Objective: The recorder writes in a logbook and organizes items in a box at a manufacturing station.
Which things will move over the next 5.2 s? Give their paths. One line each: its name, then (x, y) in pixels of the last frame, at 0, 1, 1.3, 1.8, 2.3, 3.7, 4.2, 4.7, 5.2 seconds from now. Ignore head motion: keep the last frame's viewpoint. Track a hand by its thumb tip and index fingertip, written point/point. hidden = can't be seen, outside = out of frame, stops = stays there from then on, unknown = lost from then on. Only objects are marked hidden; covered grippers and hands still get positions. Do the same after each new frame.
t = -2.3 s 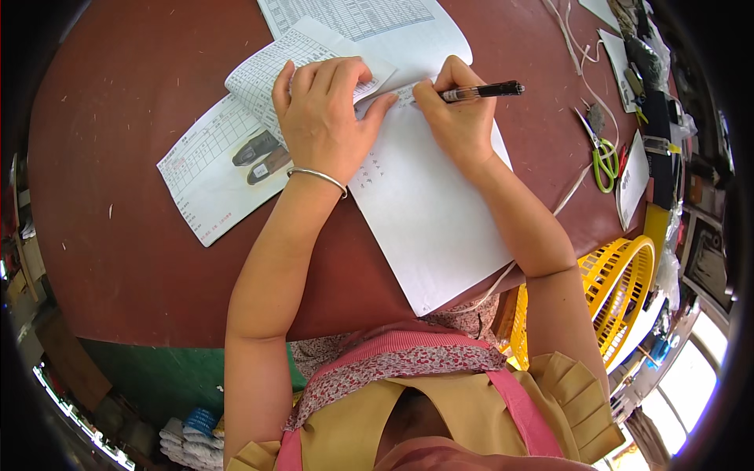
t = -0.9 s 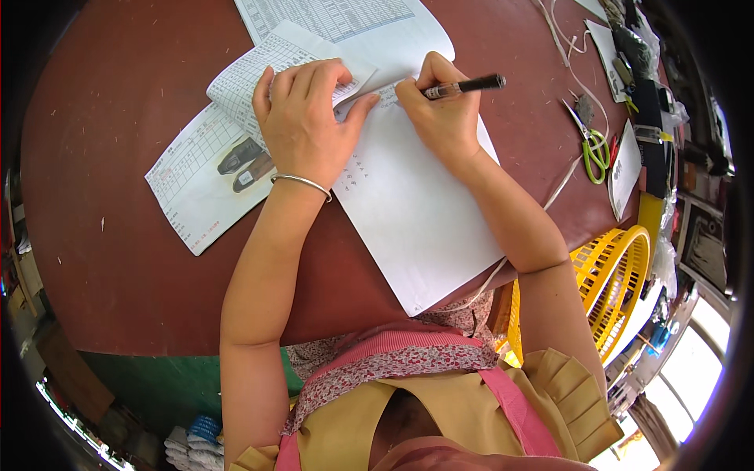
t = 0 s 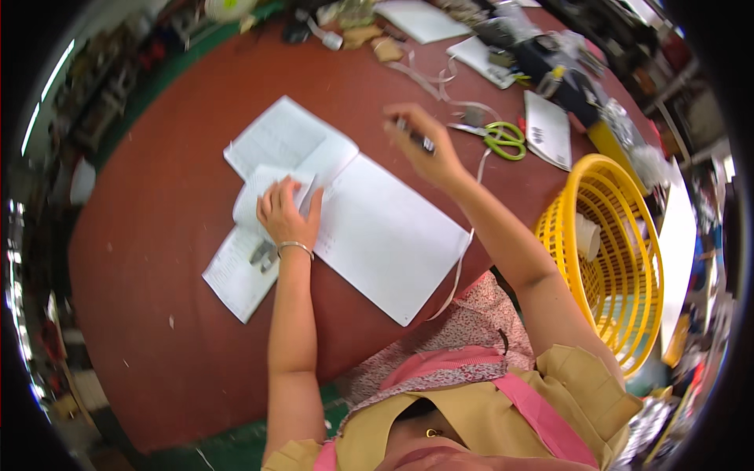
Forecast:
black pen: (413, 135) (427, 25) outside hidden hidden (514, 77) hidden hidden hidden
black shoebox of stationery: hidden outside outside outside outside (376, 80) (386, 81) stops
black shoebox lid with logo: hidden outside outside outside outside (439, 38) stops
left hand: (319, 193)/(299, 185) (303, 176)/(294, 164) (272, 40)/(269, 41) (275, 6)/(274, 9) (291, 2)/(284, 10) (372, 145)/(350, 141) (377, 145)/(341, 134) (382, 99)/(378, 73) (441, 161)/(423, 168)
right hand: (390, 132)/(392, 123) (411, 20)/(407, 28) outside/(391, 1) outside outside (507, 66)/(498, 71) (428, 118)/(420, 109) (431, 102)/(434, 101) (491, 139)/(491, 139)

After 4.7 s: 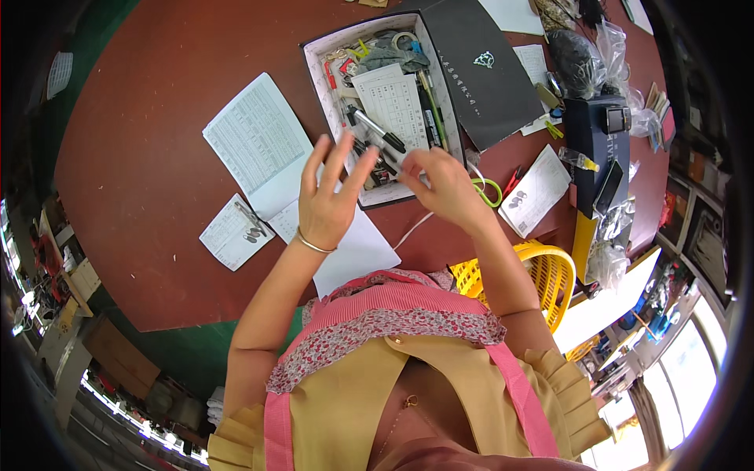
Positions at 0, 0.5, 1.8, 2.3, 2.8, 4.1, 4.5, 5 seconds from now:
clear pen with black cap: hidden (394, 263) (442, 217) (534, 128) (590, 191) (480, 177) (487, 181) (491, 168)
black shoebox lid with logo: (484, 67) (484, 67) (484, 67) (478, 64) (564, 86) (389, 98) (400, 106) (391, 102)
left hand: (358, 177)/(362, 153) (376, 272)/(364, 266) (424, 229)/(434, 243) (338, 160)/(319, 140) (344, 155)/(321, 128) (362, 152)/(329, 119) (364, 163)/(334, 132) (364, 162)/(324, 136)
right hand: (412, 177)/(417, 173) (426, 265)/(429, 259) (448, 189)/(450, 164) (512, 116)/(509, 129) (579, 157)/(578, 167) (458, 185)/(469, 168) (460, 180)/(470, 169) (461, 170)/(474, 162)

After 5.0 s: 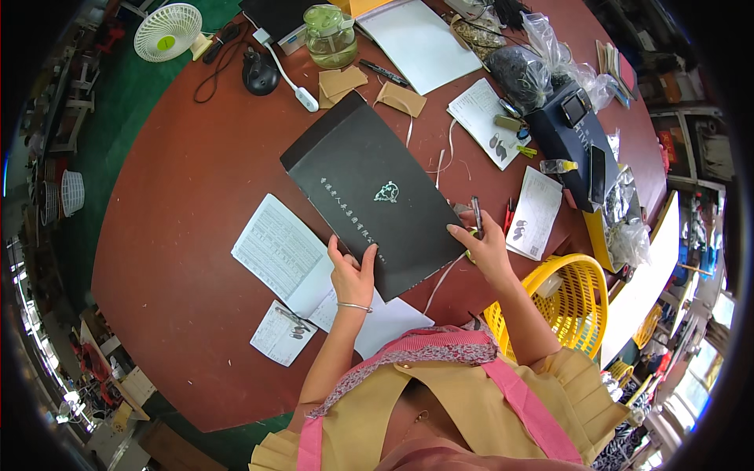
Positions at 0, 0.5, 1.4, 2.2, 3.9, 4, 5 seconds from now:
clear pen with black cap: (477, 217) (473, 214) (437, 207) (426, 167) (440, 191) (434, 210) (385, 317)
black shoebox of stationery: (375, 198) (375, 201) (347, 190) (199, 34) hidden hidden hidden
black shoebox lid with logo: (375, 194) (382, 194) (345, 189) (184, 10) hidden hidden hidden
open white logbook: (312, 278) (312, 278) (312, 278) (312, 278) (334, 286) stops
left hand: (372, 250)/(333, 237) (366, 246)/(333, 234) (336, 274)/(319, 242) (142, 54)/(158, 44) (315, 314)/(316, 307) (322, 321)/(323, 314) (357, 344)/(359, 336)
right hand: (451, 230)/(462, 217) (459, 224)/(458, 220) (425, 226)/(419, 199) (409, 174)/(407, 178) (450, 171)/(421, 181) (446, 187)/(416, 204) (360, 322)/(374, 319)

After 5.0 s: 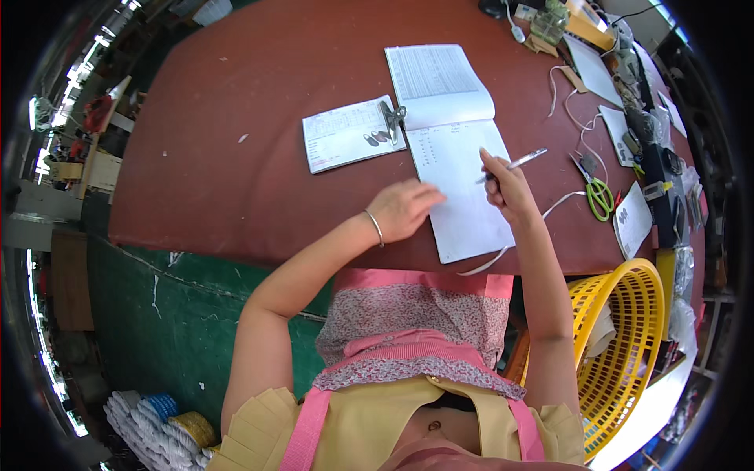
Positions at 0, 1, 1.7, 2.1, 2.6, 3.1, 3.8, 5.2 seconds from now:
clear pen with black cap: (512, 165) (495, 127) (495, 122) (494, 120) (494, 119) (495, 120) (496, 122) (506, 125)
clipped shoe order sheets: (353, 133) (353, 133) (353, 133) (353, 135) (351, 139) (348, 135) (368, 136) (361, 136)
left hand: (424, 215)/(439, 200) (453, 185)/(454, 170) (361, 159)/(339, 128) (331, 158)/(296, 141) (330, 163)/(293, 153) (316, 148)/(308, 145) (446, 158)/(449, 131) (443, 154)/(446, 147)
right hand: (485, 150)/(491, 170) (464, 122)/(478, 132) (463, 117)/(478, 129) (460, 115)/(476, 128) (458, 115)/(475, 128) (460, 116)/(475, 129) (464, 114)/(479, 127) (475, 126)/(486, 134)

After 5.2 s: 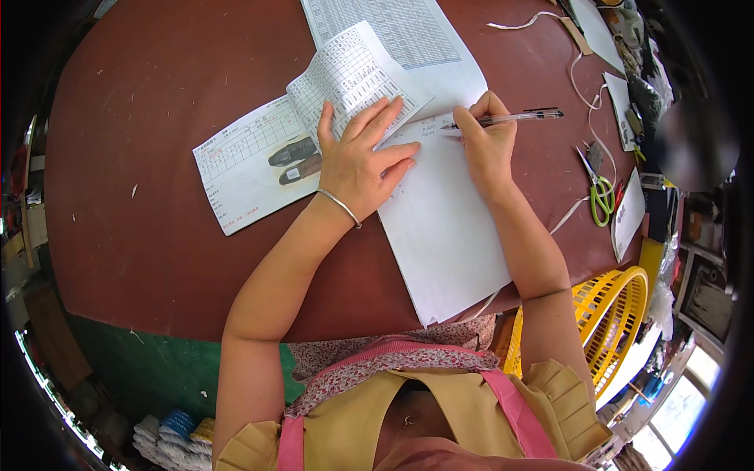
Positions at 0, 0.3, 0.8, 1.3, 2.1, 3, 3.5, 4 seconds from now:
clear pen with black cap: (507, 118) (499, 125) (502, 121) (491, 128) stops
right hand: (456, 114)/(475, 129) (445, 115)/(467, 133) (447, 113)/(470, 131) (434, 123)/(458, 139) (434, 124)/(456, 139) stops

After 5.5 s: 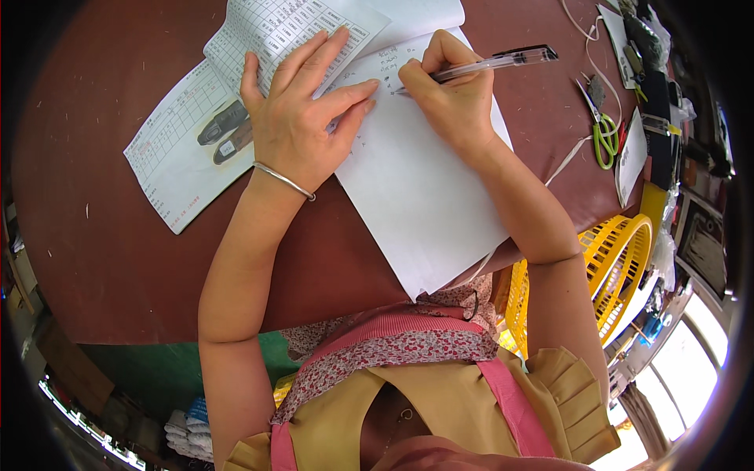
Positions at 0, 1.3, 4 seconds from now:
clear pen with black cap: (485, 65) (487, 85) (490, 99)
right hand: (405, 66)/(438, 82) (407, 81)/(444, 100) (415, 99)/(448, 109)

